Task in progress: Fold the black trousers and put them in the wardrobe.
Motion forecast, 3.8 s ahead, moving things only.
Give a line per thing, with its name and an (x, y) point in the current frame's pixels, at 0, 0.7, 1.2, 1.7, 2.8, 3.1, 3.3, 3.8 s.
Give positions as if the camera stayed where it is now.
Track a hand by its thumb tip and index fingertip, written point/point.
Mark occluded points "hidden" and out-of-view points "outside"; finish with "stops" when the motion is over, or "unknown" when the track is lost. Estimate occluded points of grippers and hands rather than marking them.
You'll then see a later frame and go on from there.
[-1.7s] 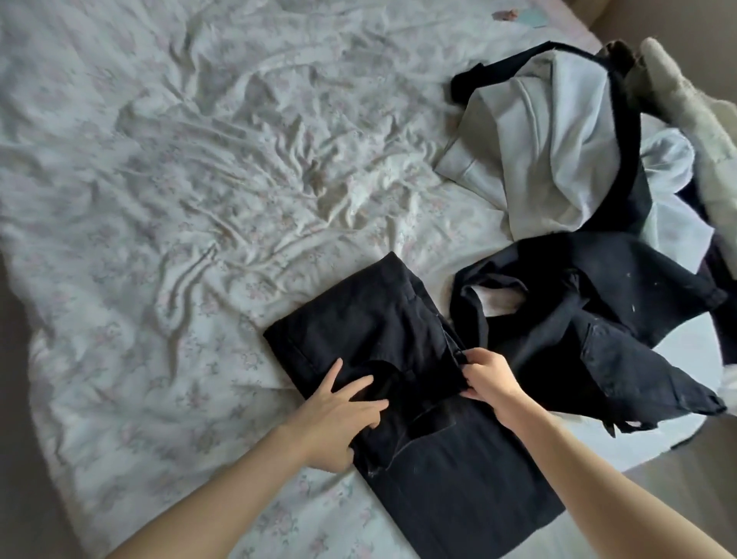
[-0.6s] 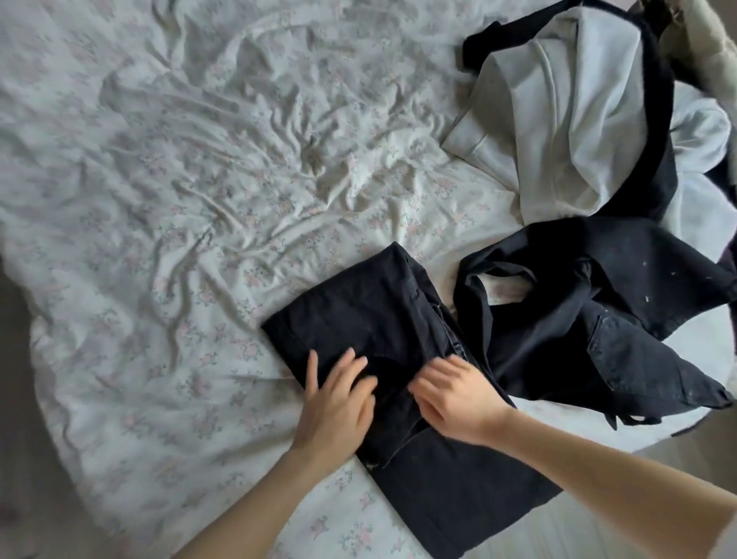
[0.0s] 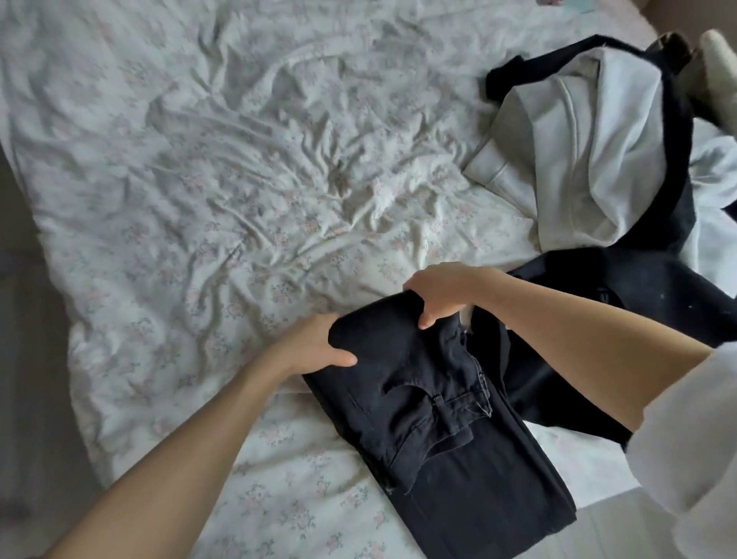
black trousers: (438, 426) (396, 373) (446, 468) (452, 457) (446, 457) (424, 459) (381, 416) (414, 439)
left hand: (357, 358)/(354, 324) (261, 232)/(233, 206) (332, 336)/(314, 316) (441, 530)/(433, 499) (393, 405)/(396, 387) (363, 384)/(370, 357) (308, 332)/(306, 298) (431, 546)/(454, 483)
right hand: (417, 326)/(411, 301) (347, 189)/(343, 151) (431, 301)/(415, 262) (517, 493)/(496, 450) (459, 441)/(469, 414) (438, 411)/(452, 378) (414, 382)/(420, 347) (534, 446)/(502, 427)

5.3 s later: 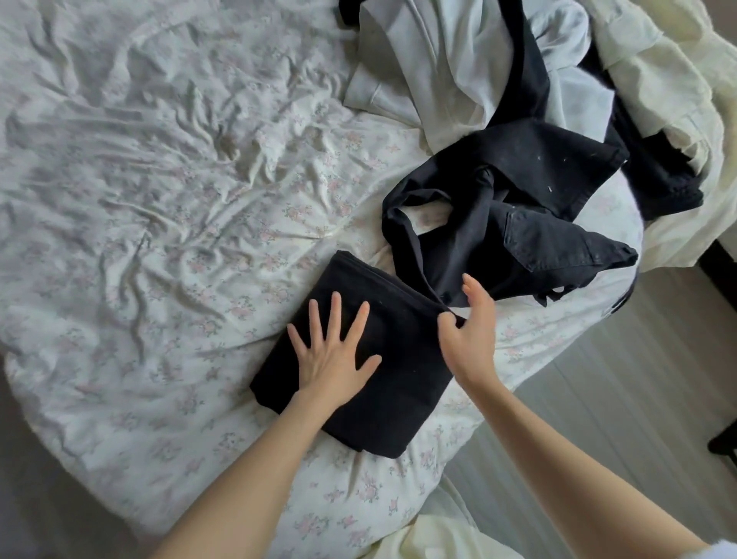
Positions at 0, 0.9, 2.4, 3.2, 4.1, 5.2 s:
black trousers: (363, 352) (363, 352) (349, 350) (347, 349) outside hidden
left hand: (377, 350)/(357, 299) (355, 437)/(330, 392) (305, 343)/(245, 343) (319, 343)/(260, 334) outside unknown
right hand: (449, 313)/(457, 274) (437, 415)/(420, 388) (363, 302)/(361, 262) (355, 313)/(342, 273) outside unknown

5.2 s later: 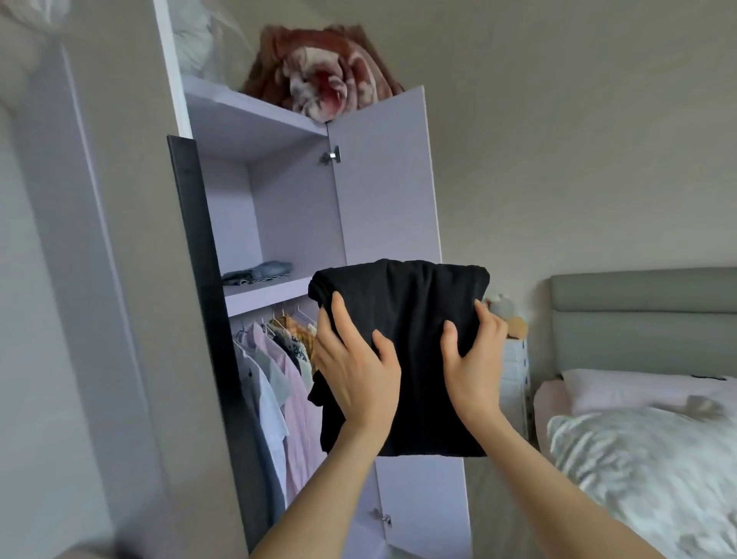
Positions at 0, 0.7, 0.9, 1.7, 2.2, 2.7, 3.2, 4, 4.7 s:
black trousers: (405, 355) (366, 263) (339, 248) (213, 256) (204, 286) (216, 275) (273, 273) hidden hidden
left hand: (375, 334)/(336, 297) (348, 246)/(328, 226) (322, 233)/(302, 213) (184, 238)/(163, 224) (187, 278)/(170, 274) (198, 271)/(188, 257) (260, 363)/(239, 357) outside unknown
right hand: (448, 322)/(473, 300) (386, 238)/(395, 225) (359, 228)/(367, 217) (224, 232)/(228, 222) (199, 269)/(195, 267) (218, 270)/(212, 267) (272, 346)/(268, 342) outside unknown

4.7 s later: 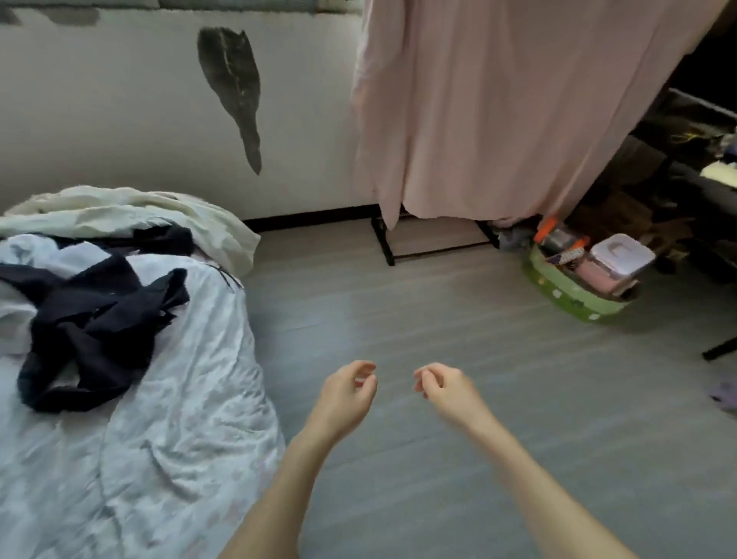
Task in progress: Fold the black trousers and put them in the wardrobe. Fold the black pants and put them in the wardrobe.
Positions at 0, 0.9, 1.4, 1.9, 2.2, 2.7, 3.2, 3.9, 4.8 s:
black pants with white tag: (98, 328) (98, 328) (100, 323) (74, 284) (44, 257) (91, 144) (363, 75) (399, 97) (339, 25)
left hand: (372, 379)/(373, 371) (152, 293)/(138, 291) (158, 305)/(143, 297) (45, 275)/(52, 273) outside/(2, 239) (65, 86)/(76, 113) (334, 14)/(343, 28) (345, 8)/(352, 12) outside
right hand: (425, 377)/(413, 382) (188, 267)/(173, 261) (180, 280)/(162, 280) (88, 253)/(88, 255) (83, 243)/(79, 238) (137, 116)/(132, 109) (380, 60)/(382, 60) (456, 78)/(445, 70) outside

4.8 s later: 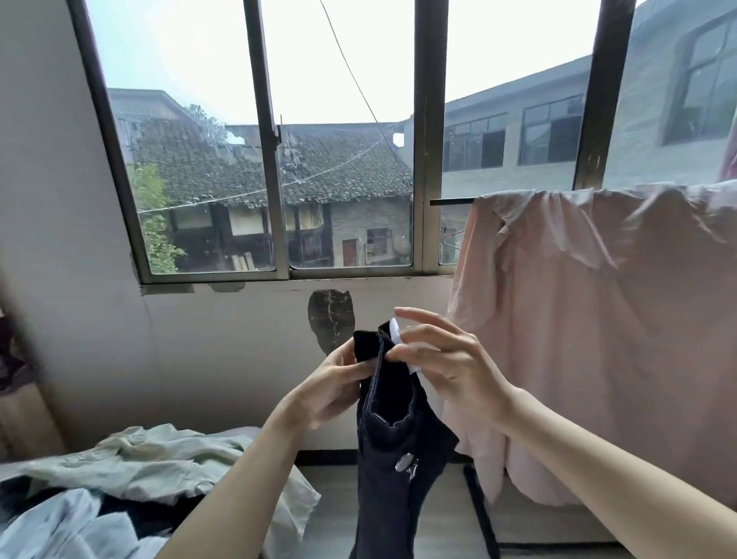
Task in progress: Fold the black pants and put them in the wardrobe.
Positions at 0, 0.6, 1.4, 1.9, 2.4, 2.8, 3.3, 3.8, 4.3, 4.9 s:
black pants with white tag: (394, 461) (426, 457) (295, 421) outside outside outside outside outside outside outside
left hand: (389, 365)/(395, 345) (387, 337)/(368, 323) (236, 316)/(209, 318) outside outside outside outside outside outside outside
right hand: (406, 347)/(390, 348) (451, 361)/(451, 313) (276, 284)/(279, 255) outside outside outside outside outside outside outside

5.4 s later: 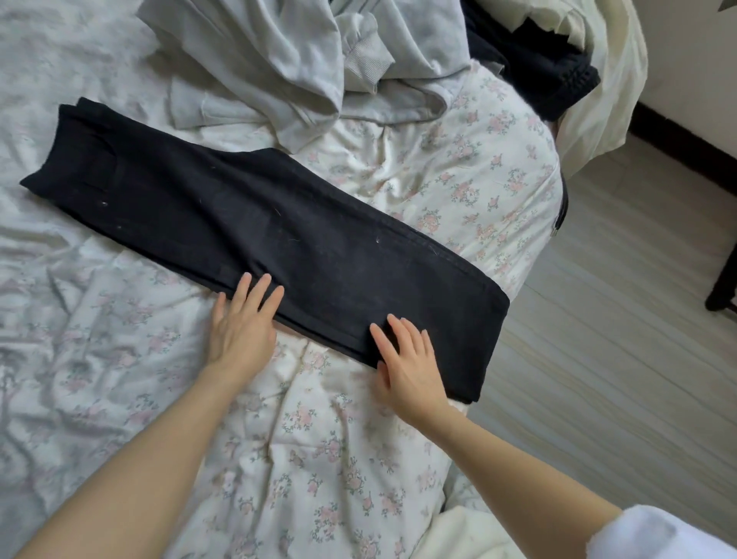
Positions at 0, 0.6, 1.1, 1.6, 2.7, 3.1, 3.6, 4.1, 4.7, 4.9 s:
black pants with white tag: (299, 248) (288, 244) (264, 237) (250, 235) (331, 274) (341, 278) (336, 275) (327, 264) (284, 229) (236, 204)
left hand: (264, 323)/(275, 283) (194, 285)/(205, 272) (148, 263)/(147, 255) (81, 185)/(74, 201) (227, 307)/(243, 284) (215, 254)/(183, 227) (221, 241)/(177, 218) (206, 238)/(185, 227) (110, 172)/(85, 160) (1, 123)/outside
right hand: (386, 364)/(377, 328) (294, 336)/(280, 320) (231, 301)/(210, 277) (208, 228)/(184, 204) (304, 214)/(308, 202) (326, 231)/(332, 217) (293, 266)/(266, 253) (253, 185)/(200, 147) (151, 87)/(140, 79) (47, 16)/(29, 6)

